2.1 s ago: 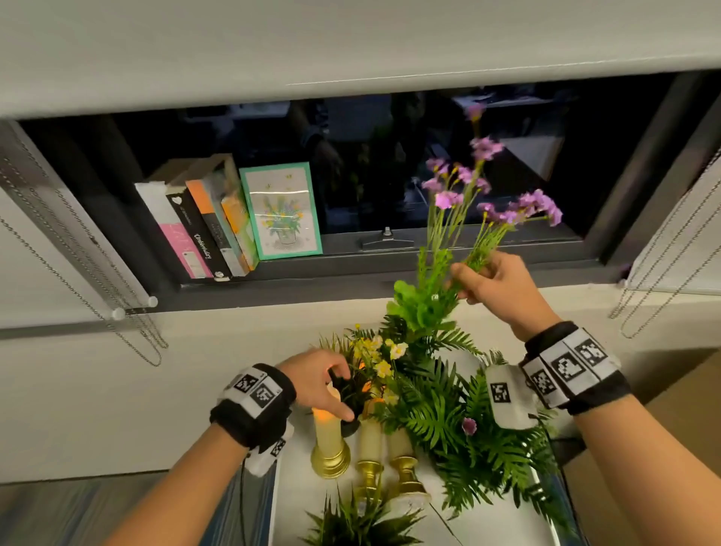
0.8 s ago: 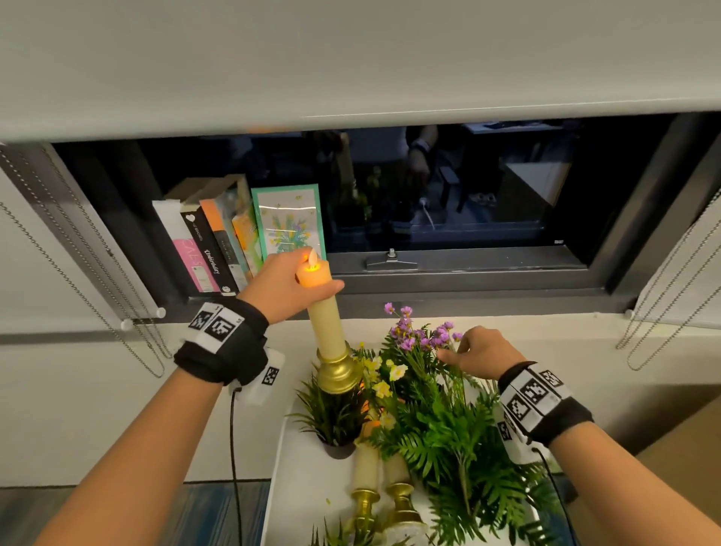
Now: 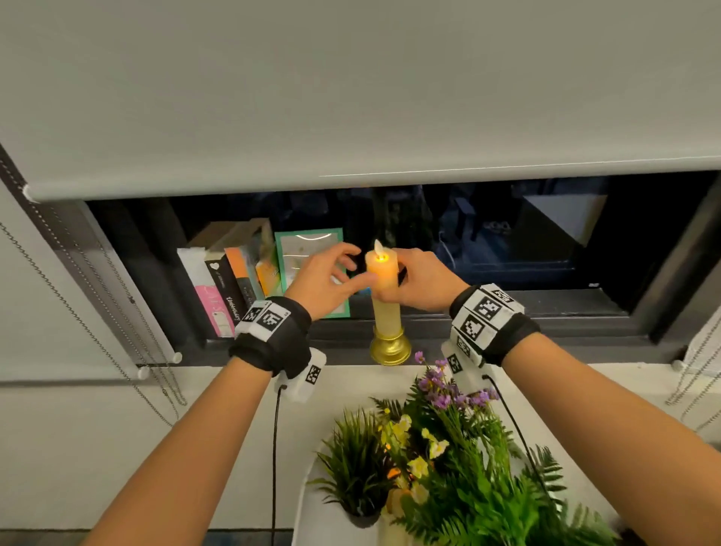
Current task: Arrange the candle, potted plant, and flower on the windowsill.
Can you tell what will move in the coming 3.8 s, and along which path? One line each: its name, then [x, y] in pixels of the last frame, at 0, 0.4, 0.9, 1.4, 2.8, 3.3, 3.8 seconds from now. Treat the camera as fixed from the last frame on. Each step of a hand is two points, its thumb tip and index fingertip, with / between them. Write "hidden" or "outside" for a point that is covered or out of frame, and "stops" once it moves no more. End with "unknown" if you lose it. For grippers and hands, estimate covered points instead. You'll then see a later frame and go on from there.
LED candle with gold base: [386, 307] [373, 267] [366, 266] stops
grass plant in black pot: [357, 473] [357, 473] [357, 473] [357, 473] [341, 429] [324, 370] [367, 326]
left hand: [375, 276]/[364, 254] [312, 321]/[306, 304] [312, 324]/[304, 305] [320, 320]/[317, 307] [324, 410]/[327, 412] [301, 346]/[305, 349] [347, 295]/[349, 298]
right hand: [372, 295]/[377, 276] [367, 251]/[381, 240] [358, 253]/[370, 245] [359, 261]/[374, 244] [359, 372]/[356, 367] [388, 368]/[374, 352] [356, 378]/[347, 336]

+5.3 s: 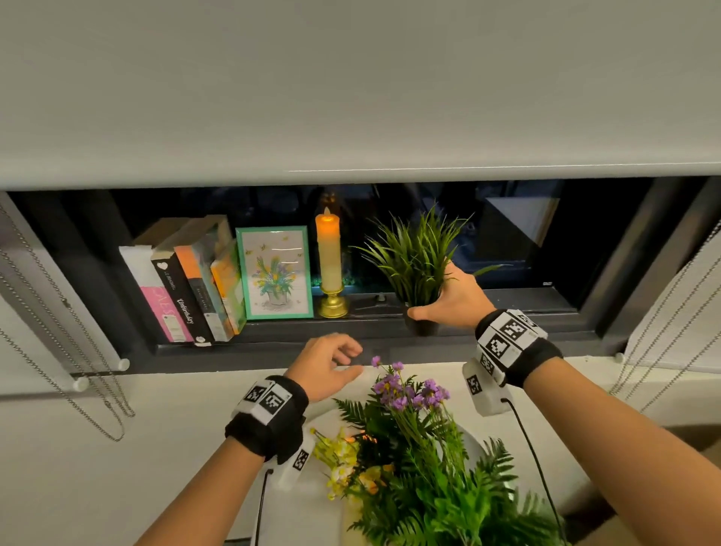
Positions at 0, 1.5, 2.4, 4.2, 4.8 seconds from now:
grass plant in black pot: [418, 276] [436, 271] [439, 266] stops
grass plant in black pot: outside outside outside [303, 434] [335, 318]
left hand: [362, 366]/[363, 350] [306, 419]/[290, 420] outside [300, 336]/[307, 331] [322, 372]/[326, 329]
right hand: [405, 312]/[421, 268] [426, 316]/[449, 260] [323, 461]/[315, 453] [323, 405]/[327, 361] [320, 349]/[327, 314]

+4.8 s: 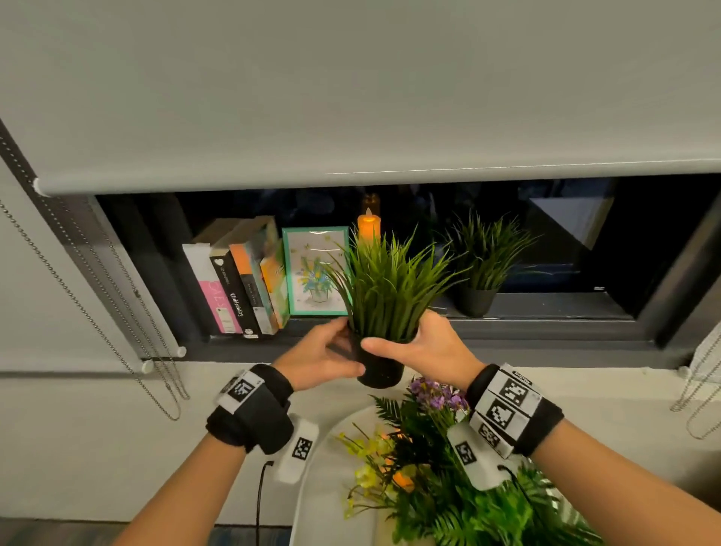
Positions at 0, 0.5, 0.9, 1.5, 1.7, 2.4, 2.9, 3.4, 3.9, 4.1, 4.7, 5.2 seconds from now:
LED candle with gold base: outside outside outside outside outside outside outside outside outside outside outside [325, 467]
grass plant in black pot: [385, 313] [304, 323] [306, 335] [300, 342] stops
yellow flower sprig: [372, 467] [372, 467] [372, 467] [372, 467] [372, 467] [370, 480] [359, 465] [359, 475] [377, 435] [381, 433] [390, 431] [377, 434]
left hand: [367, 367]/[371, 325] [323, 367]/[300, 339] [321, 375]/[297, 349] [316, 383]/[286, 361] [308, 398]/[282, 378] [389, 450]/[381, 452] [363, 440]/[369, 434] [360, 453]/[364, 447] [313, 422]/[319, 428] [338, 478]/[341, 476] [416, 515]/[374, 467] [342, 452]/[326, 416]
right hand: [367, 344]/[373, 311] [355, 339]/[362, 308] [366, 352]/[367, 334] [370, 353]/[367, 345] [381, 363]/[377, 357] [410, 475]/[406, 456] [400, 468]/[391, 435] [379, 492]/[373, 444] [389, 428]/[400, 433] [390, 425]/[404, 432] [395, 424]/[409, 429] [387, 437]/[399, 438]

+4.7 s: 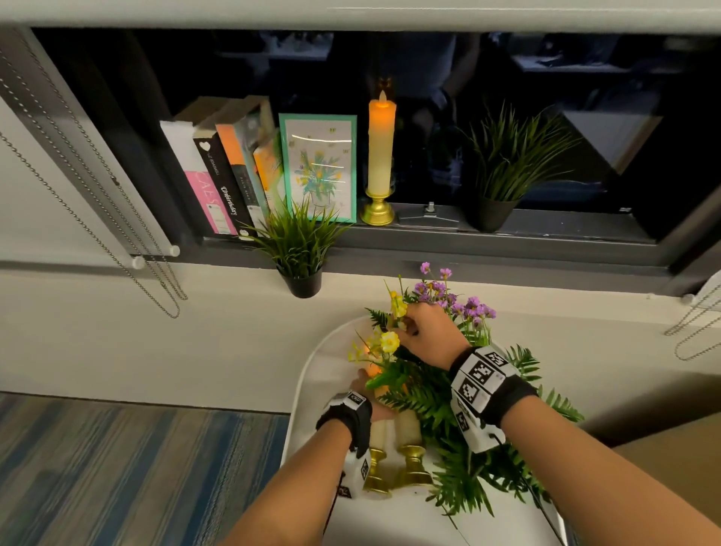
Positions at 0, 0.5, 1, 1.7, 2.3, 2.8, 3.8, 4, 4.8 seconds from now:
LED candle with gold base: [376, 437] [322, 363] [364, 301] [388, 172] [453, 179] [496, 163] [512, 161] [513, 161] [507, 168]
grass plant in black pot: [504, 175] [504, 175] [504, 175] [504, 175] [509, 172] [514, 172] [578, 170] [573, 168] [566, 175]
yellow flower sprig: [389, 335] [375, 338] [381, 350] [346, 387] stops
left hand: [404, 409]/[368, 369] [339, 353]/[324, 320] [391, 300]/[374, 262] [408, 159]/[390, 127] [469, 169]/[439, 148] [506, 165]/[478, 148] [517, 183]/[494, 164] [516, 181]/[494, 167] [428, 225]/[434, 219]
right hand: [393, 330]/[407, 335] [385, 341]/[396, 342] [377, 330]/[365, 288] [417, 235]/[418, 222] [493, 213]/[531, 196] [474, 205]/[505, 194] [537, 209]/[575, 193] [532, 208]/[569, 193] [505, 241]/[522, 226]

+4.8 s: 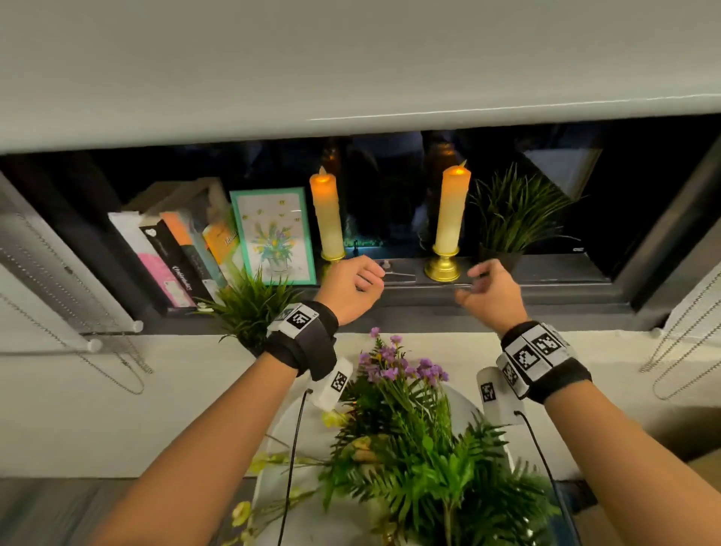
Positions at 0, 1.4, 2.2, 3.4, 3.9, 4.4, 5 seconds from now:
LED candle with gold base: hidden hidden [327, 492] [274, 437] [282, 427] [306, 455] [311, 442]
right hand: [456, 291]/[471, 276] [372, 401]/[371, 404] [364, 417]/[364, 403] [344, 441]/[342, 444] [323, 481]/[355, 490] [323, 467]/[338, 472] [311, 404]/[326, 377]

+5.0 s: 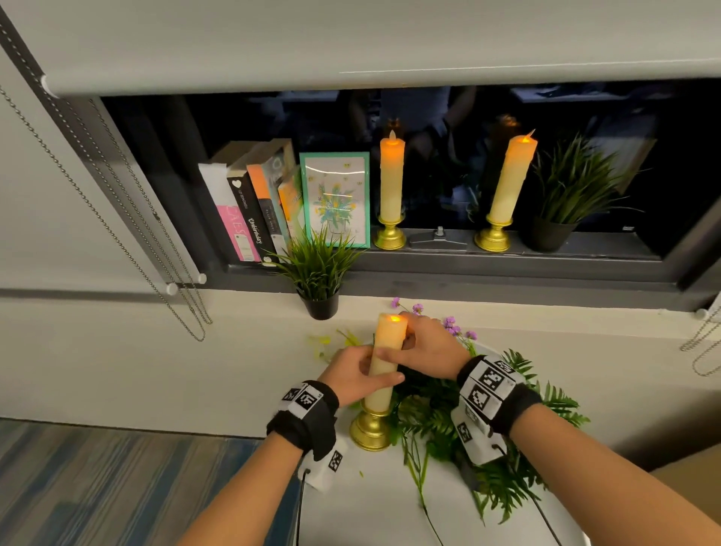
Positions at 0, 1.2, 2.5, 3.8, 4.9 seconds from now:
LED candle with gold base: [382, 381] [435, 270] [434, 278] [438, 283] [438, 283]
purple flower bunch: [446, 335] [446, 335] [446, 335] [441, 387] [416, 353]
left hand: [400, 375]/[393, 363] [424, 328]/[423, 324] [408, 342]/[408, 338] [446, 444]/[459, 399] [433, 357]/[395, 346]
right hand: [376, 351]/[386, 331] [426, 251]/[440, 236] [426, 276]/[442, 252] [508, 397]/[519, 394] [463, 421]/[464, 414]

